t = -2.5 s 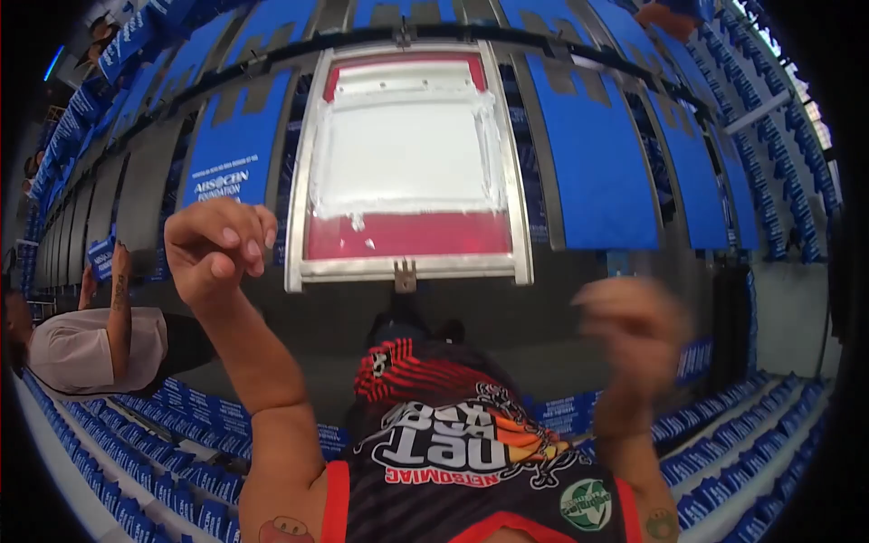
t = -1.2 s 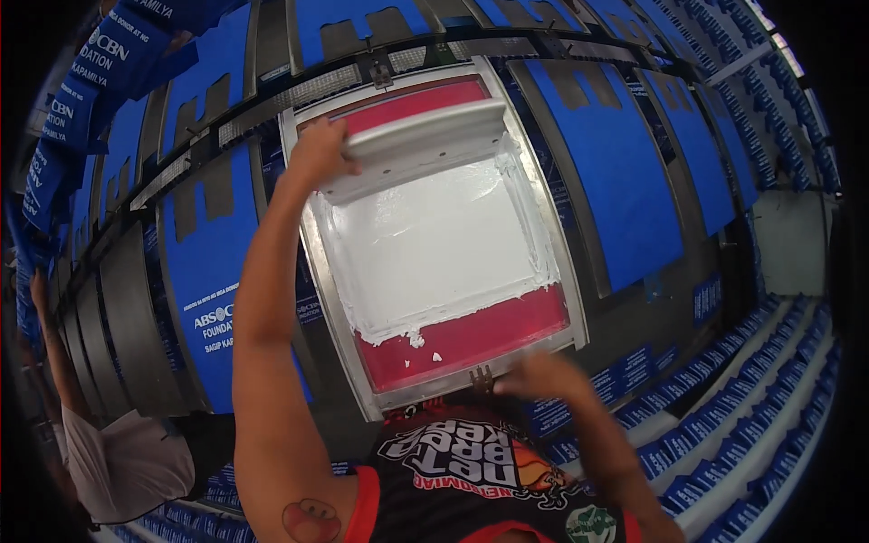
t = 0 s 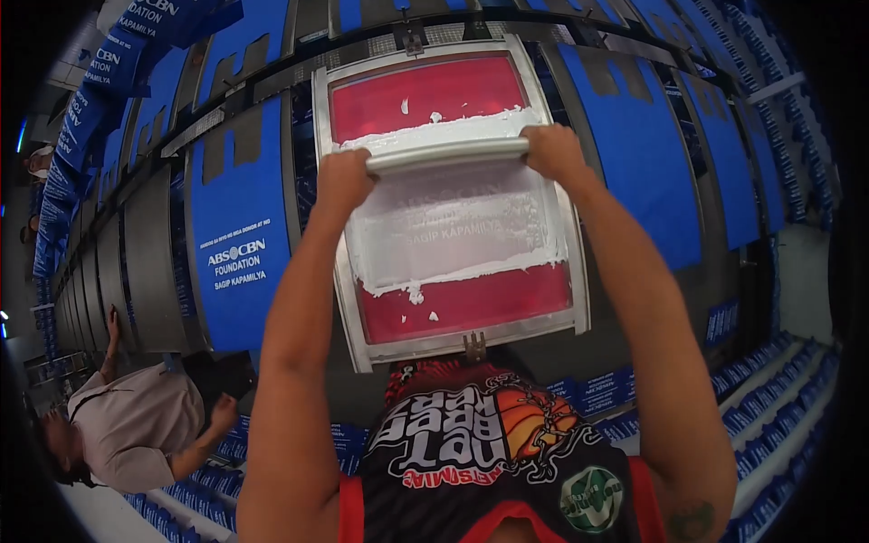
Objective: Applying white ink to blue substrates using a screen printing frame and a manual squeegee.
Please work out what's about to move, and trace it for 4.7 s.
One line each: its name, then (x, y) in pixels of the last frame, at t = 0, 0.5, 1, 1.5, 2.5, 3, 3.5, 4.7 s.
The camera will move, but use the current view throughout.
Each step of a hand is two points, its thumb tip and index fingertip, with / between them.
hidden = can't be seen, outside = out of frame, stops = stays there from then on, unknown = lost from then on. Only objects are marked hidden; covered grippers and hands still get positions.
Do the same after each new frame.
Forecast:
metal screen printing frame with red mesh: (447, 198) (447, 198) (447, 198) (447, 198) (450, 201) (447, 188) (448, 191) (547, 173)
aluminum squeegee: (447, 157) (448, 161) (442, 137) (448, 128) (452, 124) (485, 301) (459, 209) (501, 173)
left hand: (375, 189)/(370, 173) (372, 190)/(366, 179) (370, 169)/(364, 147) (434, 142)/(436, 116) (432, 135)/(431, 112) (454, 294)/(464, 279) (448, 208)/(453, 195) (470, 169)/(459, 162)
right hand: (532, 164)/(531, 153) (531, 170)/(529, 156) (526, 146)/(523, 124) (518, 173)/(533, 157) (481, 357)/(477, 357) (469, 348)/(466, 352) (480, 353)/(480, 355) (669, 255)/(653, 265)

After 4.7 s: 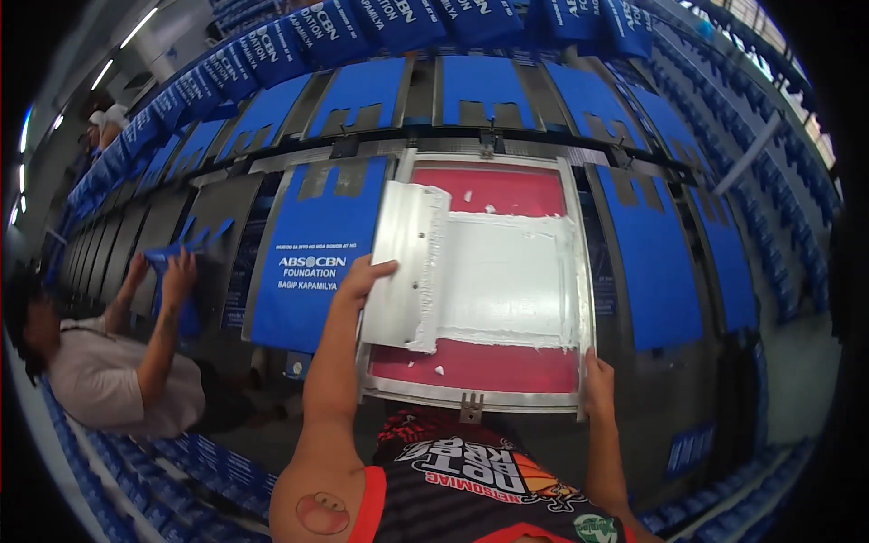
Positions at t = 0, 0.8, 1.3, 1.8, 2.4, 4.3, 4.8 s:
metal screen printing frame with red mesh: (481, 274) (463, 280) (468, 281) (472, 280) (477, 280) (467, 277) (467, 277)
aluminum squeegee: (406, 267) (393, 271) (384, 271) (395, 269) (469, 226) (453, 303) (473, 335)
left hand: (394, 264)/(394, 259) (387, 269)/(388, 261) (379, 269)/(380, 261) (381, 272)/(380, 269) (444, 240)/(448, 220) (418, 313)/(430, 291) (445, 336)/(463, 324)
right hand: (589, 348)/(576, 359) (570, 340)/(567, 345) (745, 358)/(741, 339) (604, 435)/(594, 422) (468, 414)/(466, 420) (711, 488)/(756, 396) (539, 341)/(547, 308)

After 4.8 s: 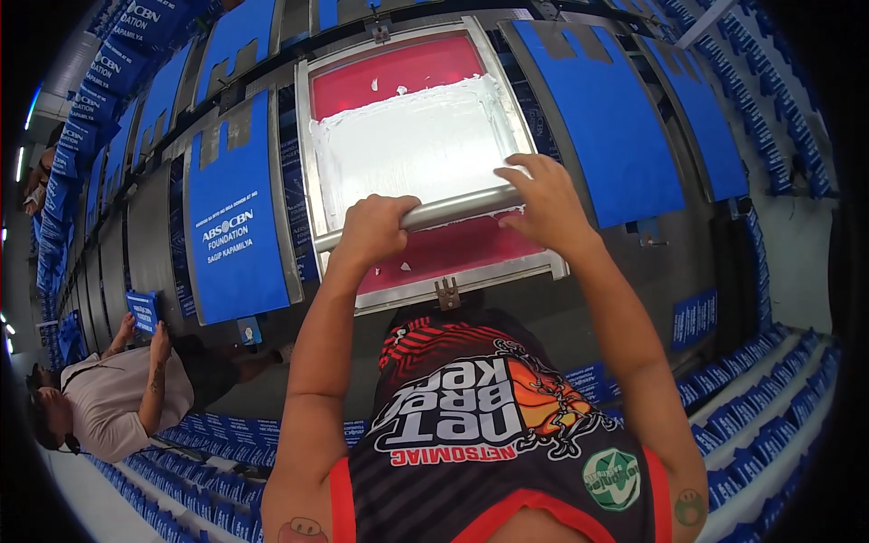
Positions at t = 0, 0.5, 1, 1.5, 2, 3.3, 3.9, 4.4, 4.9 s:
metal screen printing frame with red mesh: (421, 153) (421, 153) (421, 153) (421, 153) (421, 153) (426, 155) (407, 157) (441, 147) (610, 119)
aluminum squeegee: (428, 217) (430, 241) (427, 199) (415, 174) (390, 95) (425, 204) (393, 138) (328, 175) (520, 103)
left hand: (398, 227)/(416, 208) (356, 263)/(358, 257) (354, 222)/(354, 209) (342, 204)/(343, 195) (380, 106)/(378, 90) (410, 215)/(417, 199) (384, 155)/(372, 147) (309, 177)/(306, 171) (513, 96)/(502, 96)
right hand: (508, 206)/(505, 164) (507, 205)/(508, 207) (503, 174)/(503, 171) (494, 152)/(493, 152) (463, 218)/(480, 230) (449, 304)/(448, 310) (478, 286)/(490, 299) (564, 197)/(554, 215) (687, 183)/(673, 194)

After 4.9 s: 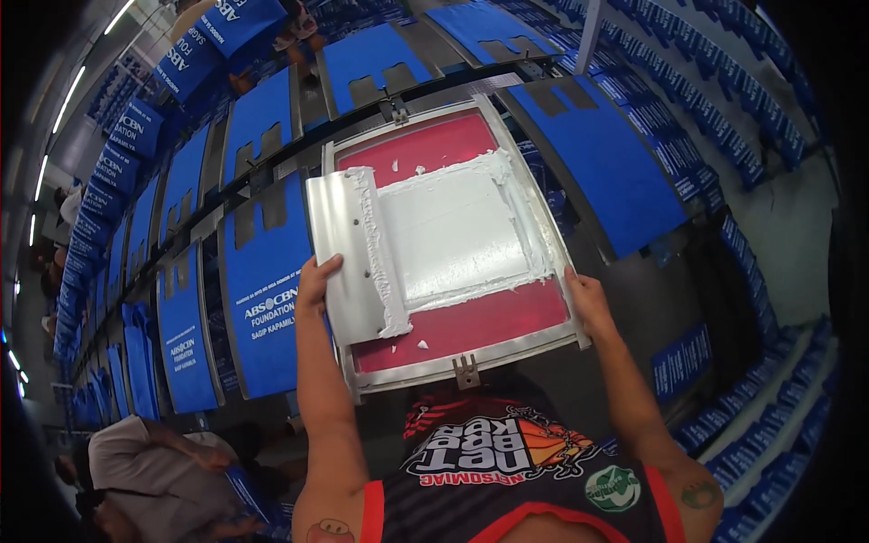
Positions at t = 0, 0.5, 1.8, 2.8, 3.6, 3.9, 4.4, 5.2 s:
aluminum squeegee: (354, 255) (373, 252) (468, 279) (433, 210) (414, 169) (424, 172) (475, 305) (449, 229)
left hand: (339, 256)/(341, 252) (359, 250)/(357, 246) (447, 290)/(453, 274) (377, 242)/(372, 232) (413, 178)/(403, 163) (419, 176)/(412, 164) (460, 312)/(466, 300) (433, 228)/(439, 219)
right hand: (567, 268)/(561, 282) (569, 245)/(568, 258) (536, 271)/(517, 216) (497, 196)/(492, 184) (502, 267)/(516, 278) (491, 365)/(494, 373) (489, 360)/(491, 365) (495, 362)/(500, 367)

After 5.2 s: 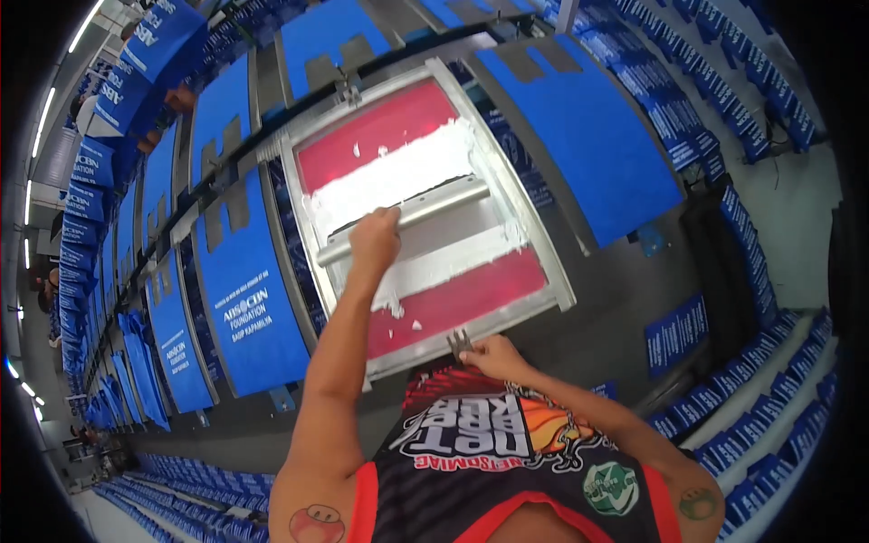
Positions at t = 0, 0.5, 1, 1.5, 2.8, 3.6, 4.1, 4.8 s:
aluminum squeegee: (405, 220) (429, 269) (380, 190) (382, 193) (383, 161) (400, 213) (379, 159) (367, 132)
left hand: (388, 221)/(394, 210) (384, 303)/(387, 289) (334, 232)/(322, 223) (334, 233)/(326, 226) (337, 203)/(323, 188) (343, 249)/(339, 240) (380, 174)/(370, 153) (362, 148)/(354, 129)
right hand: (462, 356)/(470, 360) (482, 255)/(473, 233) (455, 166)/(452, 163) (458, 167)/(454, 162) (448, 133)/(429, 108) (473, 180)/(467, 176) (459, 252)/(470, 251) (463, 368)/(461, 372)

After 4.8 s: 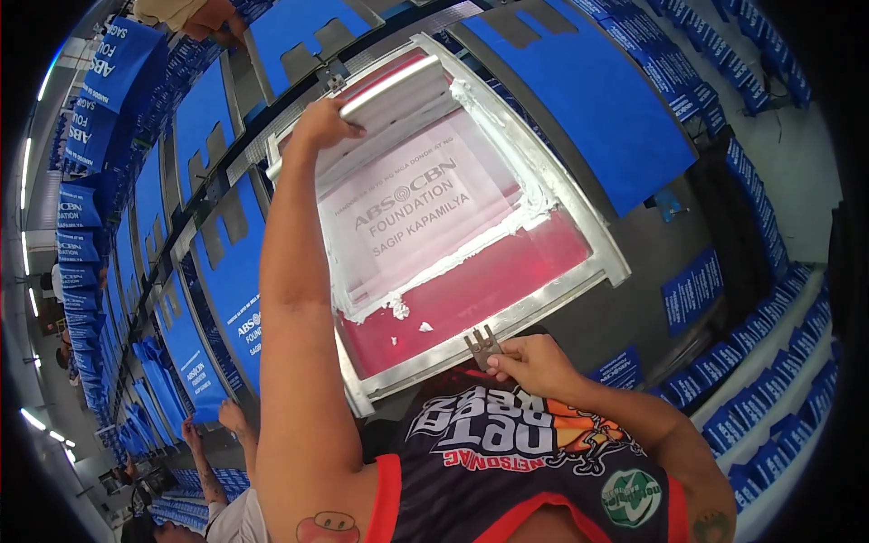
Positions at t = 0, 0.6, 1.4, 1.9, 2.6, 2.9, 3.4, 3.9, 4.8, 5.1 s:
metal screen printing frame with red mesh: (421, 210) (422, 209) (415, 203) (402, 213) (435, 187) (427, 186) (432, 180) (427, 176) (415, 186) (415, 186)
aluminum squeegee: (364, 117) (375, 146) (387, 169) (334, 224) (326, 233) (331, 227) (345, 219) (416, 180) (465, 273) (391, 149)
left hand: (361, 134)/(349, 114) (373, 156)/(367, 137) (378, 180)/(380, 170) (332, 233)/(316, 224) (312, 247)/(313, 241) (316, 237)/(317, 232) (331, 228)/(327, 221) (396, 197)/(402, 177) (399, 309)/(390, 304) (345, 204)/(334, 198)
right hand: (494, 360)/(492, 362) (492, 344)/(491, 347) (488, 345)/(489, 348) (550, 252)/(554, 252) (583, 208)/(575, 220) (583, 192)/(579, 208) (580, 186)/(584, 192) (510, 328)/(515, 335) (542, 212)/(539, 211) (476, 122)/(469, 114)

